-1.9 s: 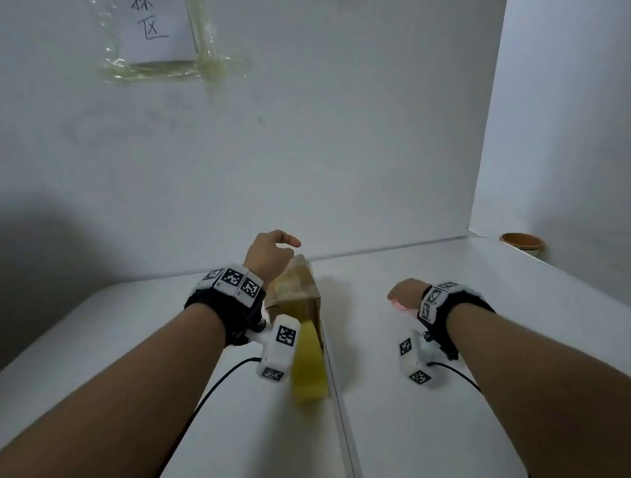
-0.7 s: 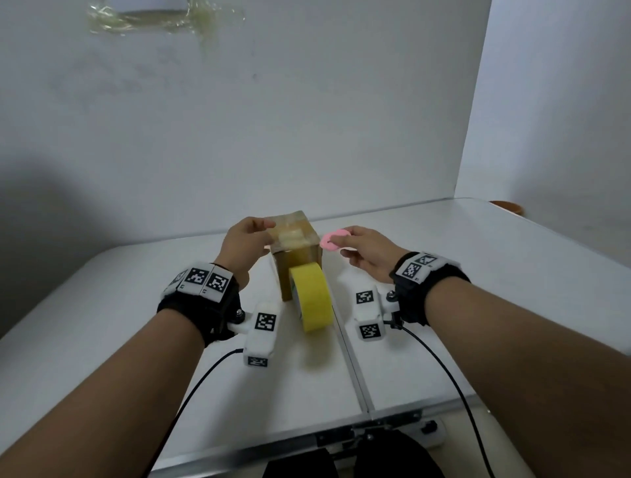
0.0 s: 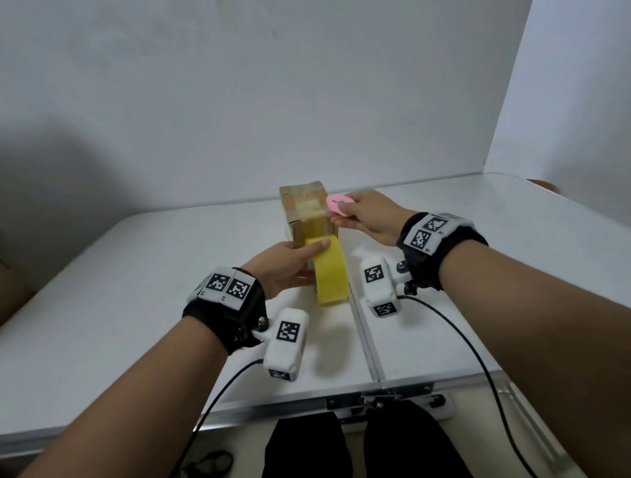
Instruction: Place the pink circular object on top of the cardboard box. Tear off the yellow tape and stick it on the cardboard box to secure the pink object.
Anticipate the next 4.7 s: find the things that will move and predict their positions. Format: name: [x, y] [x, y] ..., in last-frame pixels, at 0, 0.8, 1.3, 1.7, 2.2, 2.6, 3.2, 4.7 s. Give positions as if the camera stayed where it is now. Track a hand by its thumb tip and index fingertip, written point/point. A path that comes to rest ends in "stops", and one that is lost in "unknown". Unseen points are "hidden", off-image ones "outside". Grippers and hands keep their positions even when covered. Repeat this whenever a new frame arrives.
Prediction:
pink oval cutter: [339, 204] [327, 221] [325, 219] [324, 227] [322, 229] [322, 231] [326, 234] [307, 202]
yellow tape roll: [329, 269] [329, 274] [312, 270] [324, 273] [315, 276] [314, 277] [314, 276] [254, 245]
left hand: [329, 240]/[329, 252] [331, 255]/[327, 243] [306, 249]/[315, 241] [319, 246]/[324, 246] [316, 245]/[326, 245] [316, 247]/[324, 249] [315, 247]/[325, 246] [264, 200]/[261, 218]
right hand: [342, 205]/[334, 205] [322, 230]/[339, 230] [323, 223]/[333, 223] [321, 232]/[328, 228] [321, 236]/[327, 234] [319, 235]/[331, 234] [326, 233]/[337, 237] [308, 194]/[310, 202]

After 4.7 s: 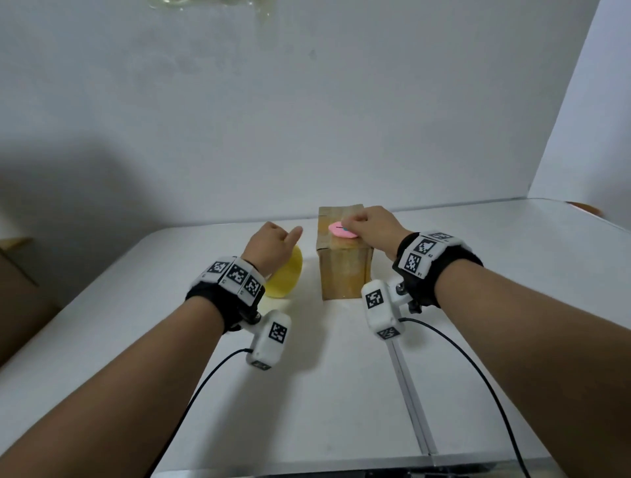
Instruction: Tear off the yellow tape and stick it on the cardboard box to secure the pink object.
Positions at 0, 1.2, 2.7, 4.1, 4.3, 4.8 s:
yellow tape roll: [283, 273] [302, 280] [283, 273] [385, 311] stops
left hand: [296, 226]/[291, 244] [331, 239]/[319, 252] [299, 226]/[299, 240] [389, 279]/[381, 253] [387, 280]/[380, 260] [388, 282]/[380, 263]
right hand: [344, 221]/[344, 229] [353, 286]/[365, 255] [367, 282]/[362, 249] [397, 266]/[393, 269] [395, 264]/[391, 268] [393, 261]/[392, 267]

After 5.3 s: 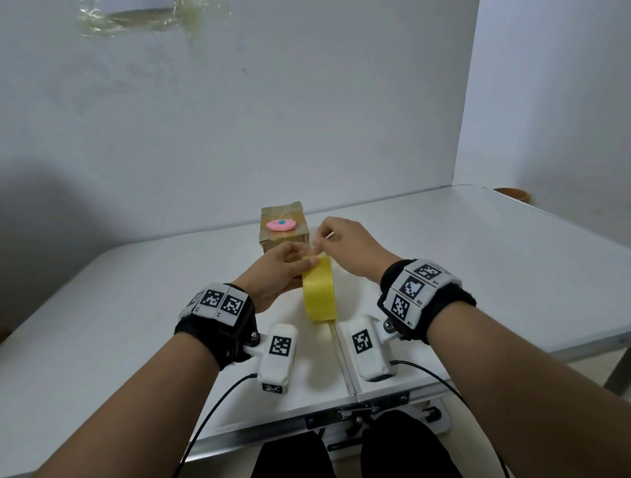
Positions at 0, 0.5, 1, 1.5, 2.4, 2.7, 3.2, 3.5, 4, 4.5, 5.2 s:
yellow tape roll: [318, 288] [320, 289] [321, 290] [321, 290] [319, 289] [320, 289] [321, 288] [320, 288] [321, 289] [326, 298] [370, 235]
left hand: [318, 260]/[313, 250] [311, 252]/[304, 238] [307, 254]/[300, 242] [301, 254]/[308, 250] [308, 250]/[310, 250] [310, 249]/[311, 256] [308, 248]/[310, 254] [305, 244]/[305, 249] [310, 253]/[310, 249] [312, 268]/[305, 265] [283, 195]/[294, 187]
right hand: [318, 237]/[316, 243] [316, 239]/[313, 240] [316, 248]/[317, 233] [316, 252]/[323, 244] [318, 252]/[317, 251] [316, 250]/[315, 250] [318, 246]/[320, 239] [313, 259]/[320, 254] [313, 264]/[322, 252] [315, 264]/[316, 272] [371, 230]/[376, 234]

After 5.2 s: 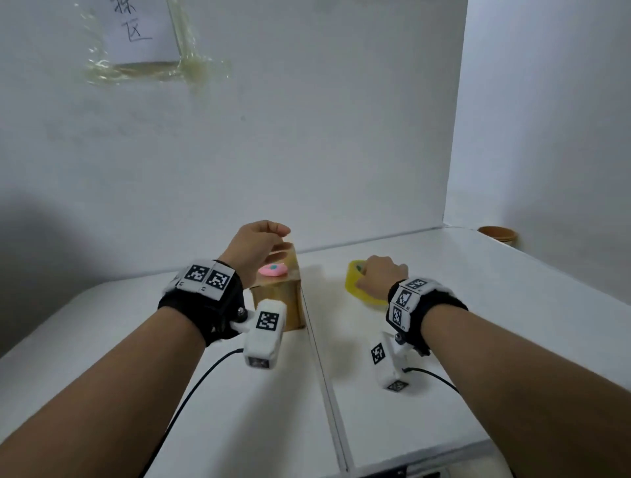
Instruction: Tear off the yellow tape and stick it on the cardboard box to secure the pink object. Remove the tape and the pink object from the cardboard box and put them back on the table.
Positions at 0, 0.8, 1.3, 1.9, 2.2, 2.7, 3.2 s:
pink oval cutter: [273, 269] [273, 269] [267, 271] [268, 272] [271, 268] [355, 265] [386, 263]
yellow tape roll: [363, 283] [382, 277] stops
left hand: [275, 242]/[287, 235] [259, 239]/[269, 229] [213, 288]/[225, 280] [201, 306]/[212, 296] [210, 298]/[224, 287] [270, 268]/[290, 268] [346, 260]/[359, 257]
right hand: [365, 277]/[369, 282] [344, 266]/[361, 262] [272, 263]/[269, 258] [260, 274]/[269, 267] [269, 273]/[269, 271] [360, 264]/[358, 271] [387, 259]/[398, 260]

